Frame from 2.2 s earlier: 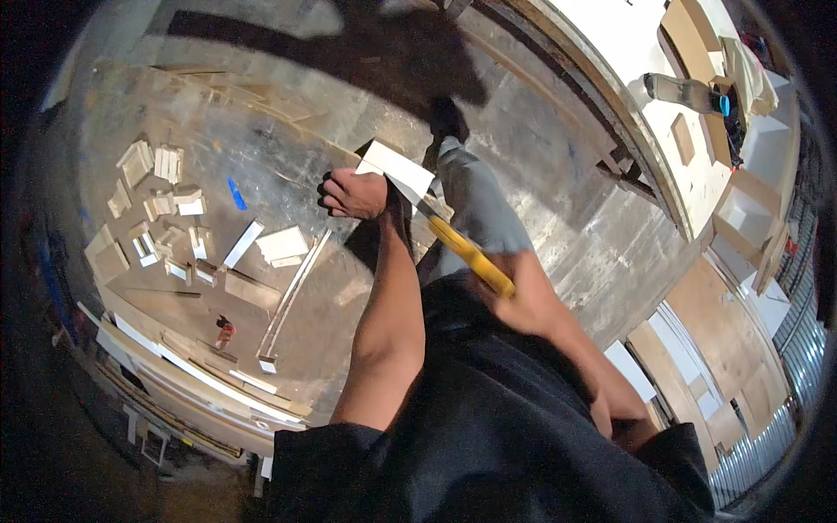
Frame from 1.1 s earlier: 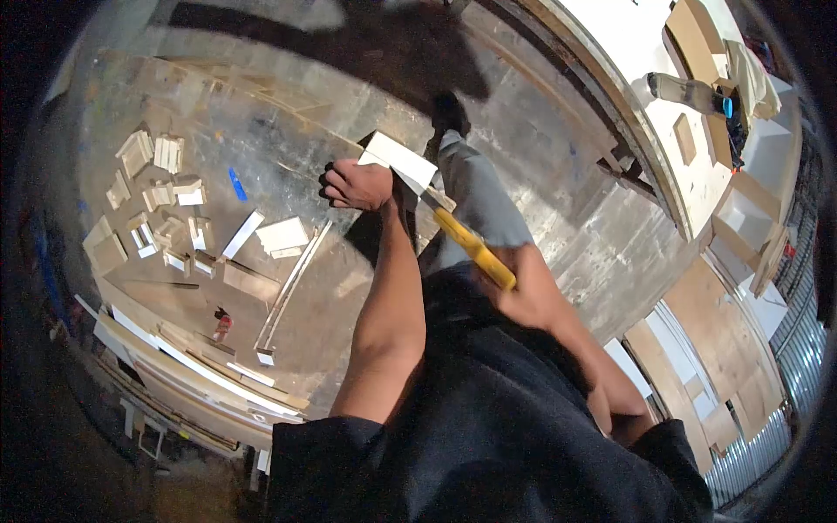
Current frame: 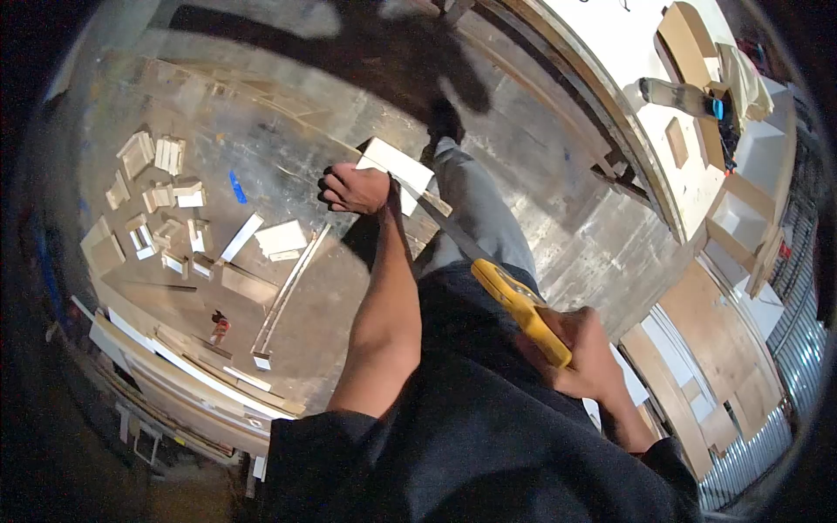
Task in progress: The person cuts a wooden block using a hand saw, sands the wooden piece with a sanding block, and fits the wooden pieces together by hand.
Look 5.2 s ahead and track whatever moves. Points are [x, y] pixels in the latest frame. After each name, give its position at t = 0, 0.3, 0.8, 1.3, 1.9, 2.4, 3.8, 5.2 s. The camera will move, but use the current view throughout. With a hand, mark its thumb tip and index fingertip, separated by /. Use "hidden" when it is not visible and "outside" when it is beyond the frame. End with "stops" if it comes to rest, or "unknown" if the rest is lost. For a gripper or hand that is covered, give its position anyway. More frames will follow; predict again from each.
yellow-handled hand saw: [481, 265] [579, 214] [398, 146] [402, 147] [414, 154] [419, 131] [363, 180] [404, 204]
pale wooden block: [399, 167] [398, 175] [383, 168] [383, 167] [387, 165] [377, 161] [386, 178] [384, 165]
right hand: [523, 345]/[539, 340] [579, 306]/[589, 293] [391, 163]/[418, 156] [392, 162]/[413, 157] [404, 171]/[415, 163] [428, 161]/[439, 159] [384, 207]/[413, 212] [427, 240]/[452, 249]

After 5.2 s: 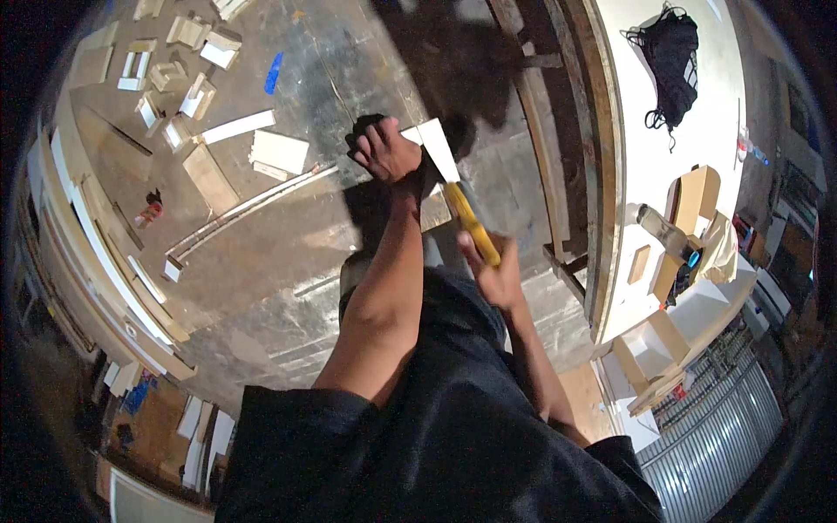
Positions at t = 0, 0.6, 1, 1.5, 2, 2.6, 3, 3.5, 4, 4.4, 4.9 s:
yellow-handled hand saw: [455, 196] [475, 236] [469, 226] [481, 232] [484, 233] [490, 244] [484, 233] [492, 252] [487, 243] [503, 271] [549, 172]
right hand: [462, 240]/[471, 258] [487, 289]/[490, 300] [472, 275]/[482, 295] [490, 288]/[491, 289] [492, 283]/[493, 284] [493, 301]/[493, 305] [491, 286]/[492, 289] [497, 306]/[494, 306] [490, 296]/[493, 301] [507, 331]/[512, 333] [533, 211]/[531, 217]

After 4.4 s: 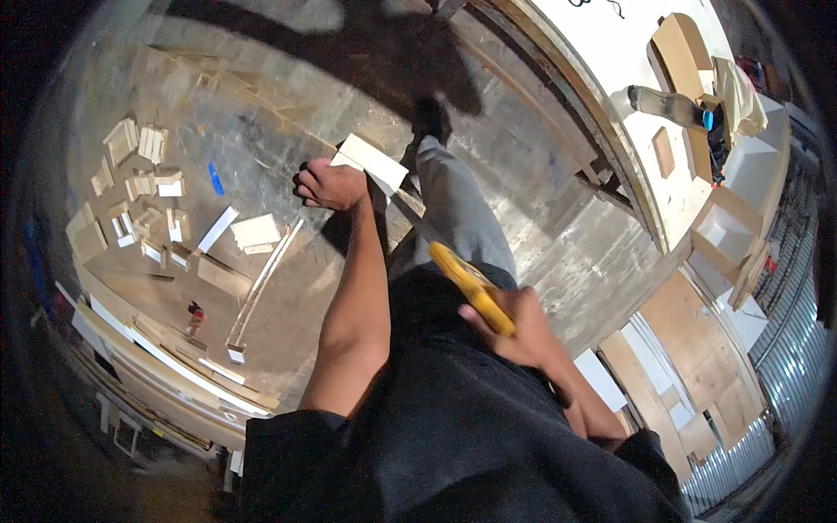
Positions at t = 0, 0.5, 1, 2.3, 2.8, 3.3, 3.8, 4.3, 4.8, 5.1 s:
yellow-handled hand saw: [438, 252] [454, 123] [381, 149] [396, 154] [393, 157] [393, 141] [382, 148] [377, 136] [392, 154] [393, 154]
pale wooden block: [373, 162] [358, 160] [357, 163] [363, 163] [360, 166] [360, 169] [372, 207] [377, 209] [378, 190] [382, 186]
left hand: [329, 164]/[327, 163] [323, 169]/[322, 166] [322, 167]/[321, 165] [324, 168]/[320, 164] [324, 169]/[320, 164] [326, 172]/[321, 166] [329, 172]/[294, 170] [355, 201]/[344, 196] [356, 195]/[350, 201] [360, 192]/[360, 198]
right hand: [463, 313]/[482, 309] [457, 172]/[468, 176] [367, 161]/[387, 156] [386, 171]/[392, 169] [379, 176]/[389, 175] [400, 165]/[402, 162] [405, 176]/[406, 159] [390, 160]/[397, 156] [381, 170]/[393, 167] [379, 182]/[389, 172]

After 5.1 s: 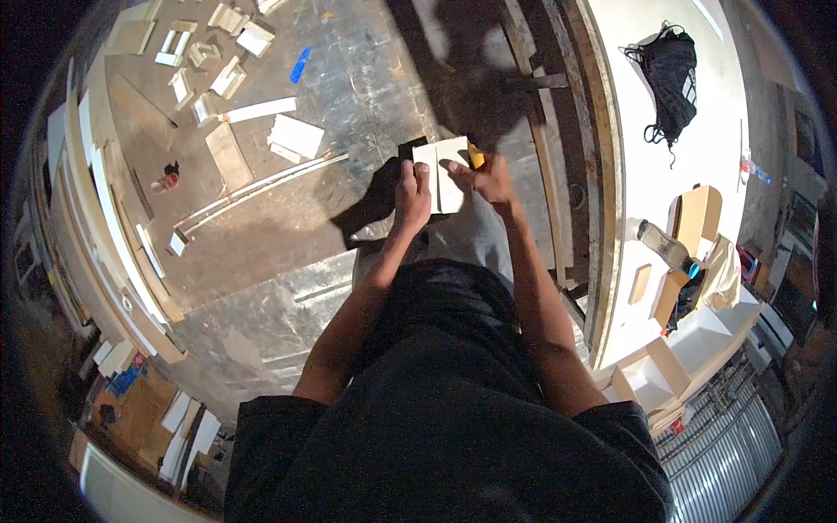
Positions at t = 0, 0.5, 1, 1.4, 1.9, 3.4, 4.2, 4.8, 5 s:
yellow-handled hand saw: [475, 154] [471, 157] [458, 153] [448, 163] [449, 183] [445, 177] [518, 184] [466, 172] [464, 170]
pale wooden block: [446, 173] [445, 172] [443, 169] [438, 183] [426, 187] [413, 180] [426, 182] stops
narrow pale wooden offcut: hidden hidden [412, 189] [389, 204] [335, 207] hidden [369, 180] stops
left hand: [425, 165]/[417, 170] [427, 161]/[414, 164] [413, 170]/[411, 177] [395, 186]/[385, 196] [329, 197]/[321, 197] [420, 211]/[398, 185] [429, 165]/[415, 153] [407, 168]/[405, 154] [413, 169]/[409, 157]
right hand: [451, 167]/[458, 166] [450, 178]/[460, 175] [450, 185]/[452, 165] [452, 189]/[452, 172] [426, 195]/[436, 190] [433, 196]/[442, 196] [517, 205]/[515, 218] [474, 211]/[470, 214] [472, 214]/[469, 216]

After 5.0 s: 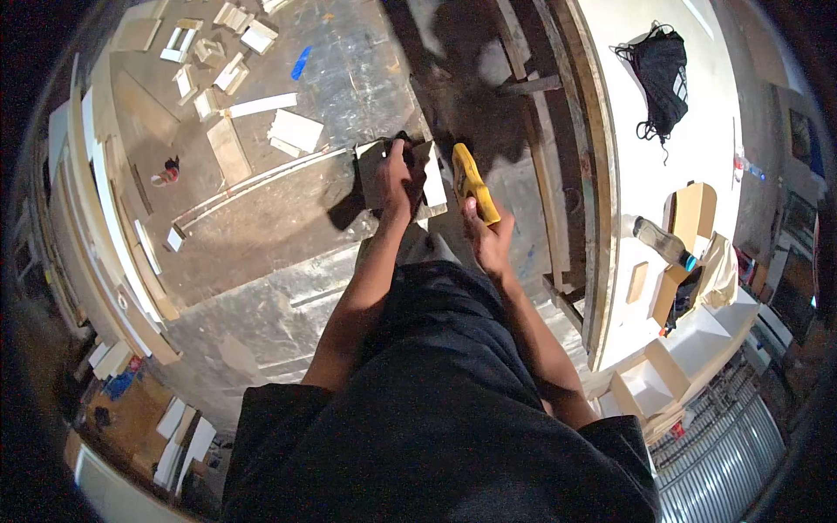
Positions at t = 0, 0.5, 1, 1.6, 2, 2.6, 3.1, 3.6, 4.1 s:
yellow-handled hand saw: [459, 157] [448, 157] [448, 150] [448, 141] [445, 141] [445, 143] [440, 160] [454, 195] [436, 198]
pale wooden block: [424, 178] [422, 179] [422, 176] [421, 173] [420, 175] [426, 170] [419, 162] [447, 193] [402, 232]
left hand: [410, 160]/[405, 149] [422, 153]/[409, 149] [402, 150]/[404, 145] [424, 158]/[415, 156] [414, 150]/[416, 151] [411, 153]/[408, 144] [417, 158]/[403, 152] [427, 201]/[424, 193] [385, 234]/[384, 226]
right hand: [468, 198]/[465, 203] [459, 201]/[461, 207] [456, 181]/[457, 194] [461, 173]/[460, 190] [460, 169]/[460, 188] [444, 157]/[446, 164] [434, 189]/[449, 179] [439, 234]/[454, 227] [415, 277]/[436, 255]

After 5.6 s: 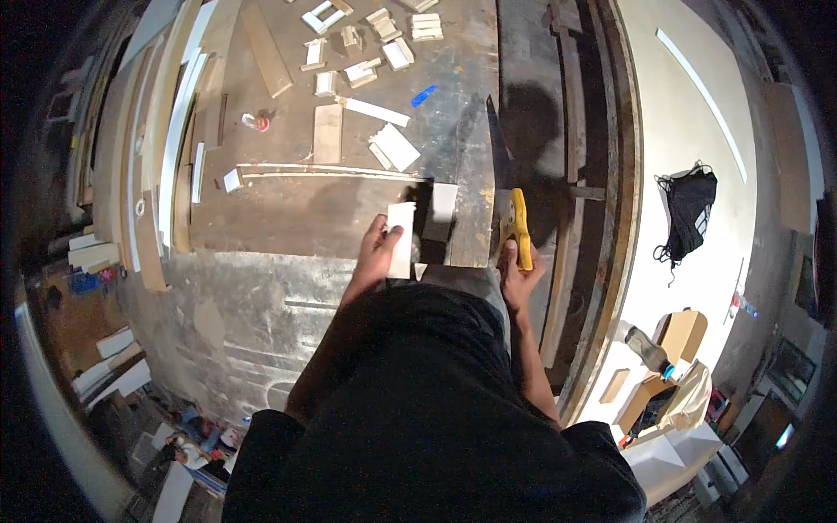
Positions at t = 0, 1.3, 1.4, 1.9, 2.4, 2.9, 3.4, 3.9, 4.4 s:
yellow-handled hand saw: [507, 187] [476, 185] [494, 181] [487, 188] [469, 177] [473, 176] [447, 172] stops
pale wooden block: [399, 239] [253, 219] [257, 221] [274, 222] [275, 217] [279, 224] [274, 223] [252, 228] [232, 201]
left hand: [402, 227]/[399, 224] [252, 213]/[250, 217] [254, 217]/[253, 219] [271, 218]/[271, 218] [274, 216]/[273, 212] [278, 219]/[278, 220] [273, 218]/[273, 217] [253, 222]/[251, 223] [229, 199]/[232, 194]
right hand: [511, 240]/[507, 250] [473, 240]/[479, 268] [497, 241]/[504, 267] [478, 246]/[481, 261] [482, 233]/[479, 254] [488, 235]/[502, 258] [438, 195]/[457, 218] [371, 172]/[389, 140] [269, 186]/[280, 176]

